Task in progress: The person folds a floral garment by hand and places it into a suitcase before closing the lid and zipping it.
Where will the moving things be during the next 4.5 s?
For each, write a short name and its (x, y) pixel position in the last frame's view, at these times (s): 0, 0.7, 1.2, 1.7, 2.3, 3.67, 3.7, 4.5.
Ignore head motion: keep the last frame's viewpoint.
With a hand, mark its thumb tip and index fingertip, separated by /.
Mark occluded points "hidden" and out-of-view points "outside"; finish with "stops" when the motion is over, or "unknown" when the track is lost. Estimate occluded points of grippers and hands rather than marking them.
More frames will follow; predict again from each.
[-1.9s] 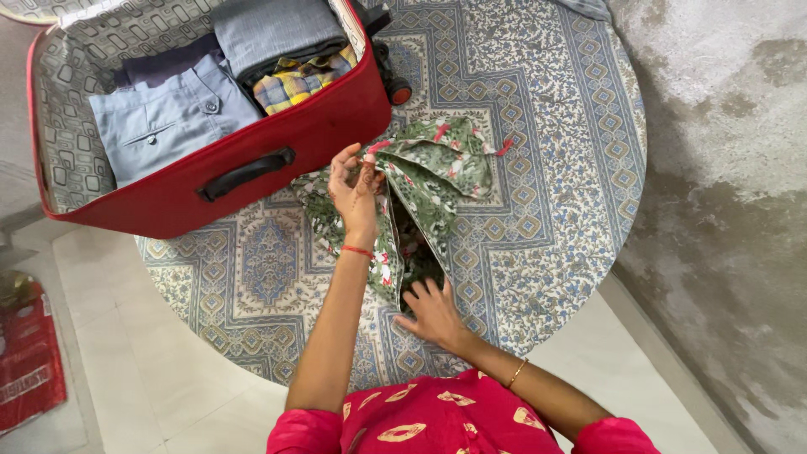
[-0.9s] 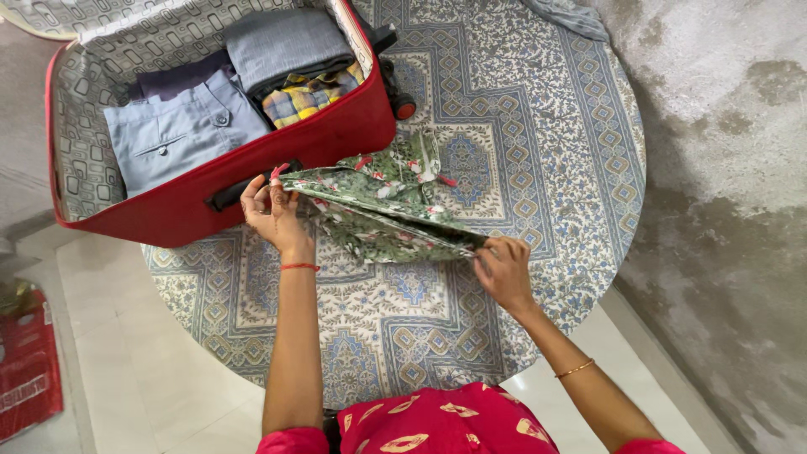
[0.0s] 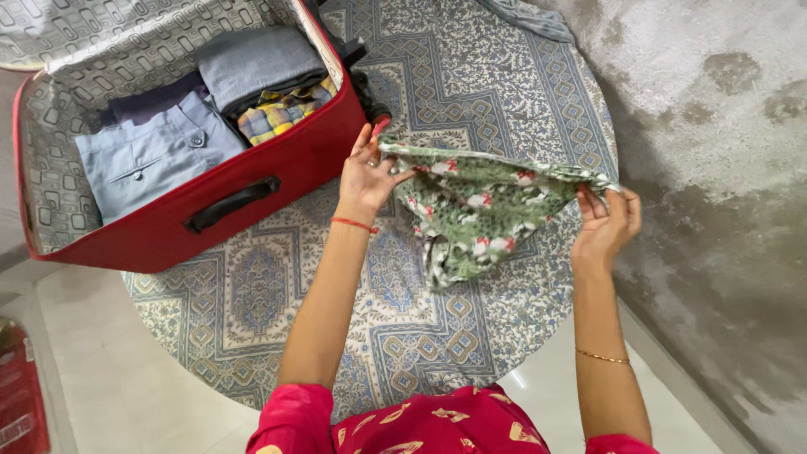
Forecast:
green floral garment: (485, 208) (422, 227) (386, 257) (395, 237) (503, 160) (376, 262) (377, 262) (385, 258)
left hand: (375, 143)/(369, 125) (300, 196)/(296, 181) (260, 238)/(251, 228) (297, 214)/(301, 204) (362, 62)/(357, 36) (319, 326)/(314, 322) (323, 335)/(318, 332) (359, 373)/(344, 373)
right hand: (612, 195)/(616, 193) (501, 333)/(499, 328) (400, 380)/(388, 375) (458, 270)/(454, 262) (647, 247)/(656, 241) (467, 269)/(461, 264) (470, 268)/(465, 264) (443, 282)/(437, 279)

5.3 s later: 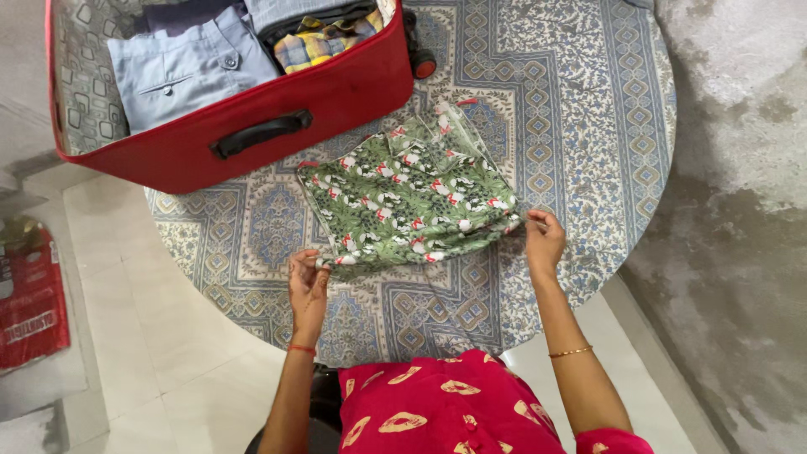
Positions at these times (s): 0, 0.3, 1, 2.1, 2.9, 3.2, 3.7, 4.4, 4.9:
green floral garment: (410, 202) (405, 204) (402, 213) (408, 203) (411, 148) (407, 139) (418, 133) (419, 245) (420, 247)
left hand: (325, 266)/(315, 255) (314, 269)/(304, 251) (313, 282)/(305, 269) (308, 258)/(286, 237) (244, 153)/(239, 138) (227, 118)/(220, 105) (215, 197)/(212, 179) (340, 352)/(340, 335) (317, 310)/(317, 304)
right hand: (529, 222)/(529, 214) (506, 230)/(511, 222) (490, 249)/(496, 239) (507, 228)/(514, 224) (592, 114)/(598, 94) (599, 75)/(593, 61) (645, 122)/(641, 113) (539, 292)/(530, 288) (527, 250)/(526, 245)

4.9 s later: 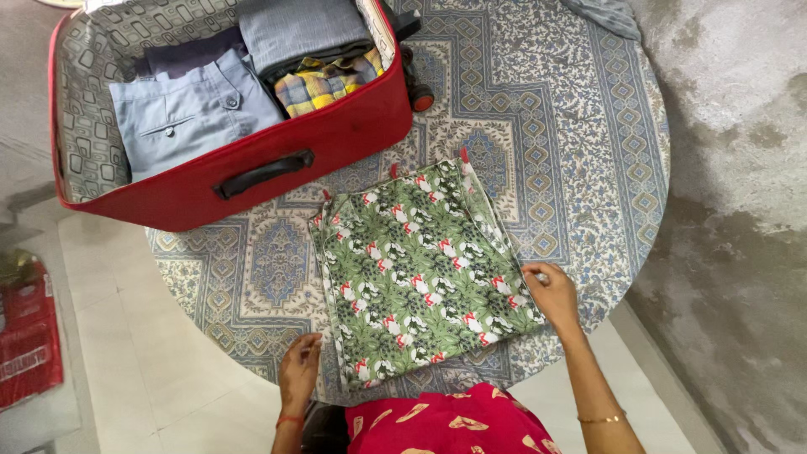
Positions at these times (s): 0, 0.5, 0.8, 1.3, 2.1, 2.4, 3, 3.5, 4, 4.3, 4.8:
left hand: (317, 342)/(318, 336) (382, 242)/(375, 216) (354, 234)/(339, 214) (345, 221)/(342, 192) (346, 246)/(354, 236) (335, 230)/(331, 212) (318, 218)/(316, 204) (370, 217)/(356, 190) (353, 224)/(338, 201) (366, 227)/(350, 204) (365, 256)/(350, 232)
right hand: (528, 275)/(527, 269) (423, 236)/(423, 209) (455, 206)/(464, 181) (456, 185)/(444, 166) (453, 186)/(441, 167) (456, 187)/(455, 175) (459, 174)/(461, 165) (414, 196)/(418, 170) (439, 182)/(451, 156) (422, 196)/(436, 172) (434, 229)/(445, 203)

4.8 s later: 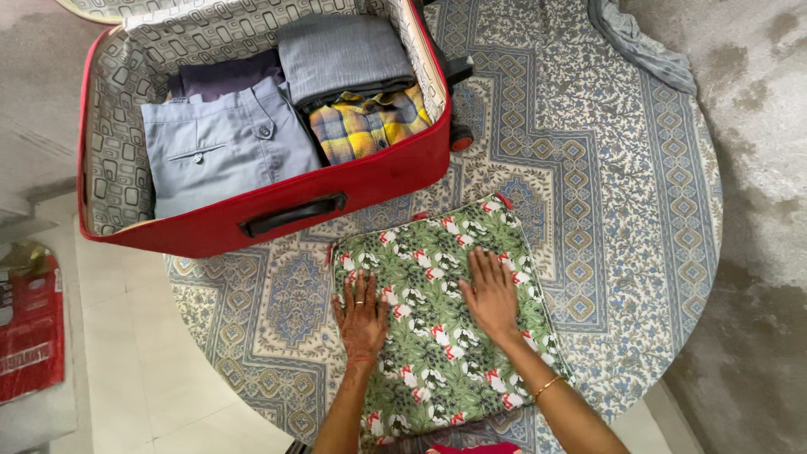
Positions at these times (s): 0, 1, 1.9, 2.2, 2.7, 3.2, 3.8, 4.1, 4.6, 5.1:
left hand: (384, 299)/(371, 272) (374, 340)/(357, 315) (377, 381)/(364, 351) (440, 402)/(438, 368) (362, 405)/(354, 373) (340, 282)/(326, 271) (339, 255)/(336, 246) (338, 253)/(335, 246) (331, 253)/(329, 243) (329, 256)/(334, 255)
right hand: (461, 279)/(474, 250) (492, 317)/(510, 286) (504, 351)/(517, 316) (445, 394)/(447, 354) (518, 366)/(528, 330) (507, 260)/(516, 243) (494, 220)/(500, 214) (482, 217)/(485, 211) (497, 212)/(503, 196) (503, 203)/(512, 199)

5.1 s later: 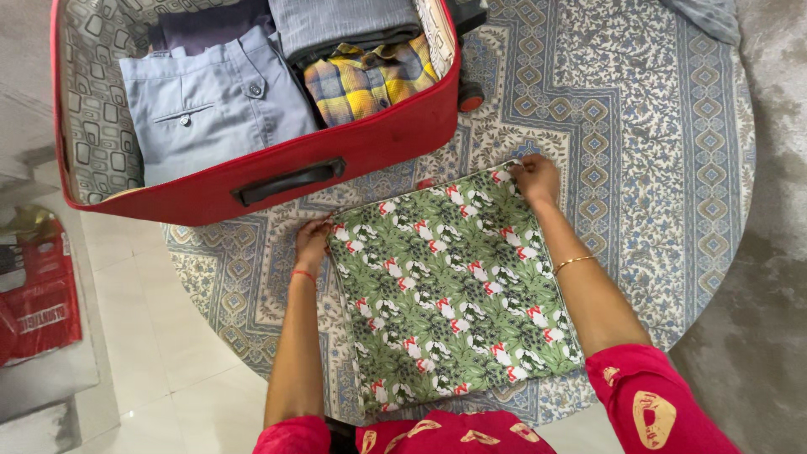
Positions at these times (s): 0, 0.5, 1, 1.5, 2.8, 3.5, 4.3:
left hand: (329, 224)/(334, 222) (338, 252)/(326, 246) (338, 264)/(326, 259) (348, 286)/(337, 285) (353, 319)/(343, 320) (353, 333)/(343, 335) (353, 356)/(339, 346)
right hand: (512, 168)/(522, 164) (525, 199)/(538, 183) (538, 212)/(543, 203) (529, 226)/(535, 226) (542, 269)/(551, 268) (554, 275)/(563, 278) (556, 307)/(566, 295)

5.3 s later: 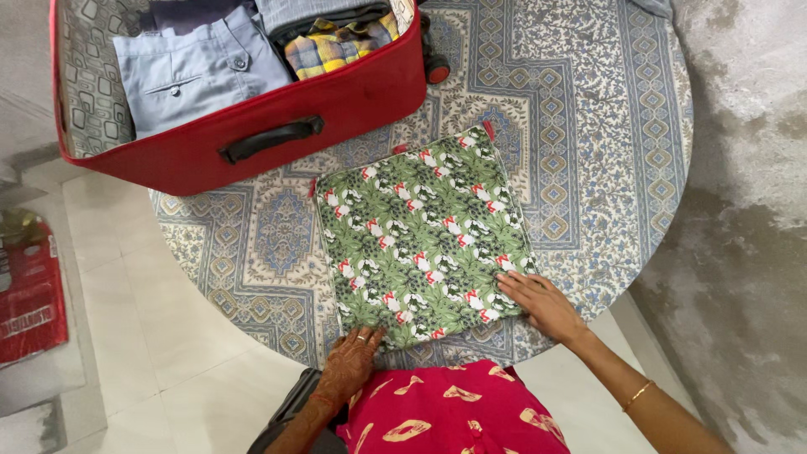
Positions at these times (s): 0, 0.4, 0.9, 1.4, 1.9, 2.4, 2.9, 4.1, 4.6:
green floral garment: (426, 245) (426, 236) (421, 231) (424, 245) (434, 252) (436, 259) (430, 257) (422, 233) (431, 248)
left hand: (365, 357)/(379, 328) (349, 341)/(351, 328) (339, 299)/(336, 295) (342, 312)/(343, 312) (331, 204)/(302, 193) (338, 204)/(324, 197) (330, 205)/(319, 198) (320, 233)/(322, 234) (342, 305)/(344, 303)
right hand: (533, 312)/(497, 282) (541, 297)/(519, 284) (520, 254)/(520, 243) (530, 271)/(519, 271) (492, 161)/(507, 148) (472, 156)/(482, 146) (473, 155)/(470, 145) (503, 171)/(491, 167) (538, 248)/(522, 244)

